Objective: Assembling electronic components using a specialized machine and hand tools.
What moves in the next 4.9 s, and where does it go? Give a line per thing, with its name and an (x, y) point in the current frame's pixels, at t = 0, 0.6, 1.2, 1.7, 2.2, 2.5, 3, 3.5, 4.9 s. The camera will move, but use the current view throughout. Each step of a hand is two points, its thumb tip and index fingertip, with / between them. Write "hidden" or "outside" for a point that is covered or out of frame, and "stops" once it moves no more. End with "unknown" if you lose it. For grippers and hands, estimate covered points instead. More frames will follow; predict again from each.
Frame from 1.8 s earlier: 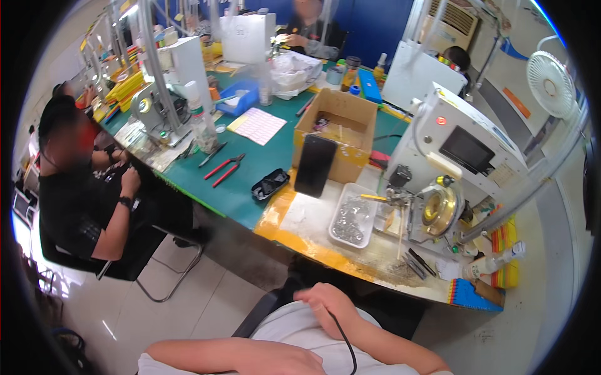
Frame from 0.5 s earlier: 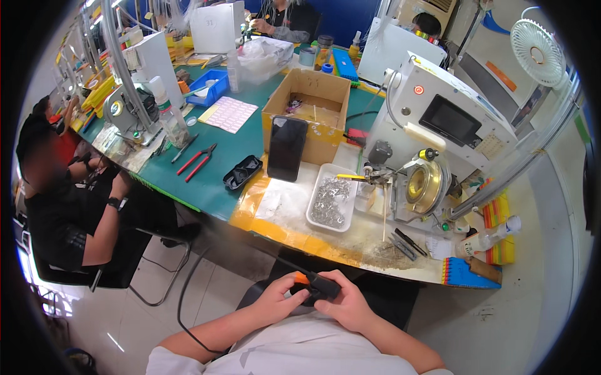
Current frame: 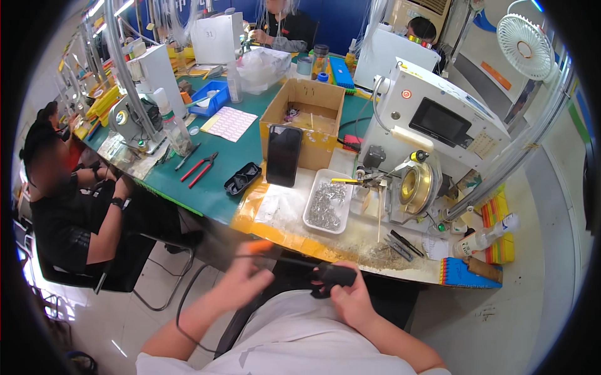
black wired device with strap: (336, 276) (286, 234) (355, 285) (348, 279) (325, 278) (311, 259) (317, 249) (319, 246) (297, 287)
left hand: (268, 274)/(268, 249) (363, 356)/(368, 350) (334, 327)/(349, 320) (334, 306)/(341, 296) (338, 310)/(337, 309) (330, 298)/(337, 293) (327, 284)/(343, 264) (330, 282)/(340, 273) (372, 344)/(359, 240)
right hand: (330, 288)/(334, 266) (281, 253)/(287, 229) (360, 306)/(359, 269) (343, 302)/(361, 271) (326, 303)/(343, 272) (334, 303)/(356, 277) (328, 306)/(334, 297) (315, 321)/(314, 300) (311, 336)/(305, 324)

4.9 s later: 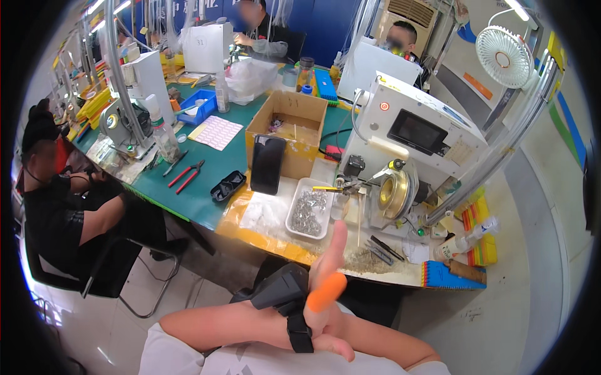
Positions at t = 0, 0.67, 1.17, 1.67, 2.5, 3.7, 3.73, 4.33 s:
black wired device with strap: (280, 288) (261, 280) (256, 262) (235, 284) (259, 293) (258, 313) (257, 313) (252, 317)
left hand: (354, 337)/(336, 237) (364, 300)/(395, 265) (346, 268)/(350, 264) (377, 314)/(396, 317) (358, 338)/(362, 340) (332, 303)/(337, 298) (333, 300)/(338, 296) (337, 274)/(347, 275)
right hand: (296, 335)/(289, 323) (276, 332)/(269, 317) (258, 335)/(248, 299) (281, 309)/(280, 304) (264, 308)/(259, 281) (263, 326)/(250, 305) (263, 326)/(249, 306) (266, 324)/(248, 311)

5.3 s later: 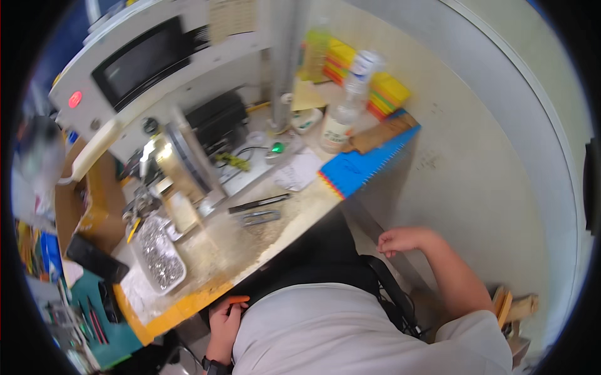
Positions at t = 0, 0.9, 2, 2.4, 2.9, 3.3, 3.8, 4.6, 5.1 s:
left hand: (238, 304)/(245, 300) (223, 299)/(231, 297) (234, 285)/(242, 284) (256, 274)/(264, 272) (247, 278)/(255, 277) (233, 292)/(241, 291) (325, 302)/(336, 295) (378, 291)/(374, 296) (385, 295)/(377, 300)
right hand: (379, 254)/(378, 256) (389, 299)/(379, 289) (393, 325)/(393, 322) (404, 322)/(406, 325) (398, 316)/(399, 318) (416, 300)/(407, 305) (403, 283)/(399, 293) (405, 277)/(403, 284) (403, 281)/(395, 286)

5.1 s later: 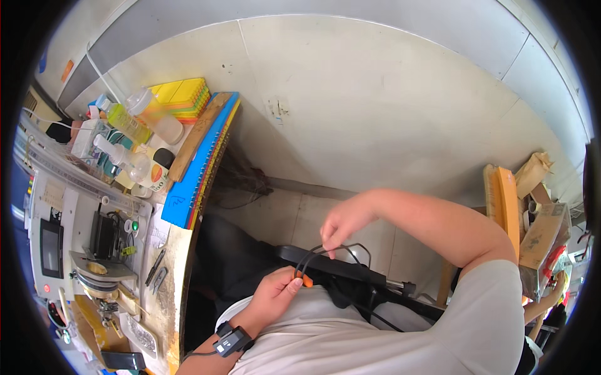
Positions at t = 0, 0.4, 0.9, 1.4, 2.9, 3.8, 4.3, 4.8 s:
left hand: (305, 281)/(310, 285) (315, 290)/(316, 289) (315, 287)/(315, 283) (319, 305)/(318, 300) (303, 271)/(302, 266) (305, 287)/(303, 279) (319, 303)/(318, 288) (350, 300)/(347, 285)
right hand: (327, 251)/(332, 255) (332, 268)/(329, 273) (345, 273)/(348, 281) (342, 282)/(342, 286) (356, 254)/(358, 257) (377, 289)/(386, 279) (364, 292)/(378, 279) (358, 294)/(374, 285)

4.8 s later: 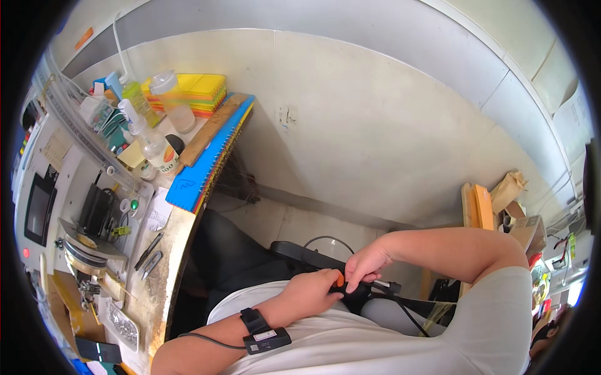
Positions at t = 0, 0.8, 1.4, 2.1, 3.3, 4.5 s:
black strap with buckle: (340, 287) (333, 295) (316, 288) (283, 305) (228, 332) (225, 336)
left hand: (341, 297)/(338, 283) (318, 315)/(323, 307) (310, 329)/(308, 318) (237, 302)/(239, 292) (226, 346)/(210, 324) (204, 358)/(198, 350)
right hand: (348, 291)/(363, 283) (368, 293)/(372, 290) (352, 303)/(354, 289) (353, 308)/(361, 299) (251, 325)/(258, 326) (243, 331)/(235, 324)

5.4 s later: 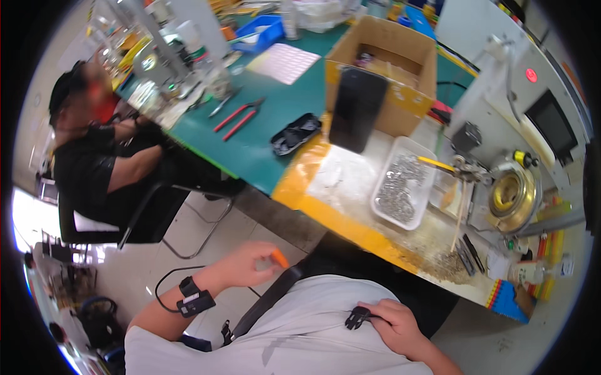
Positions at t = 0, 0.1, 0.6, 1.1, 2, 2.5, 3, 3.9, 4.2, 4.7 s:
black strap with buckle: (358, 317) (358, 318) (355, 320) (358, 317) (352, 321) (372, 311) (418, 320) (381, 277) (336, 268) (305, 293)
left hand: (276, 271)/(284, 266) (258, 273)/(262, 271) (267, 316)/(273, 313) (221, 282)/(219, 279) (228, 341)/(222, 336) (233, 325)/(232, 320) (249, 288)/(244, 283) (283, 311)/(286, 285) (285, 305)/(271, 271) (288, 314)/(298, 294)
right hand: (371, 322)/(360, 310) (371, 321)/(359, 307) (370, 324)/(360, 310) (374, 321)/(361, 308) (369, 324)/(358, 310) (370, 325)/(364, 319) (407, 324)/(399, 323) (382, 293)/(381, 294) (333, 291)/(338, 291) (307, 304)/(314, 301)

